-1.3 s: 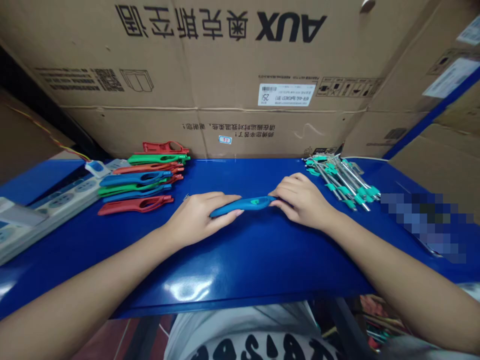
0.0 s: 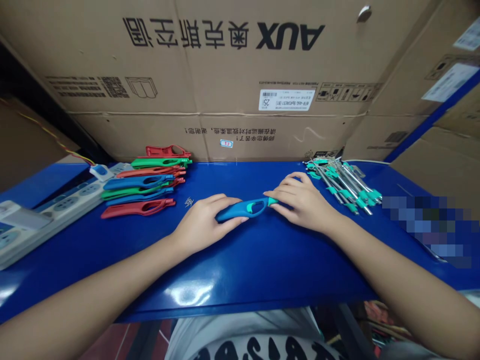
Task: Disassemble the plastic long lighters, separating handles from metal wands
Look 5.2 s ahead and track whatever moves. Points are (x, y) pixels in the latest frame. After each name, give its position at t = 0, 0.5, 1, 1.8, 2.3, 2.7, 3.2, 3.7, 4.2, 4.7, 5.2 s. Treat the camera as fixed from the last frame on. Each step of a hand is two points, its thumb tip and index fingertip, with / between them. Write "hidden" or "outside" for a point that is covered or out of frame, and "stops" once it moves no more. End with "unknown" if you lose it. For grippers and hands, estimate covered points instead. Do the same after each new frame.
blue long lighter with metal wand: (247, 208) (246, 211) (249, 214) (255, 214) (258, 216) (259, 217) (252, 220) (248, 223) (249, 223) (261, 223) (263, 222)
black and yellow screwdriver: hidden hidden hidden hidden (432, 212) (436, 189) (226, 184) (219, 185) (220, 186) (256, 173) (265, 190)
small metal screw: hidden hidden hidden hidden hidden hidden hidden hidden hidden (225, 207) (238, 224)
left hand: (247, 220)/(245, 206) (248, 221)/(244, 209) (249, 226)/(244, 211) (241, 222)/(244, 209) (234, 226)/(242, 216) (238, 225)/(245, 211) (237, 232)/(248, 218) (238, 235)/(248, 221) (238, 236)/(248, 220) (244, 237)/(249, 215) (243, 232)/(244, 225)
right hand: (271, 205)/(264, 197) (269, 207)/(267, 206) (270, 210)/(267, 211) (277, 214)/(280, 213) (382, 182)/(404, 184) (399, 182)/(448, 187) (227, 181)/(229, 181) (220, 178)/(224, 180) (221, 179)/(223, 181) (258, 143)/(261, 162) (265, 158)/(267, 177)

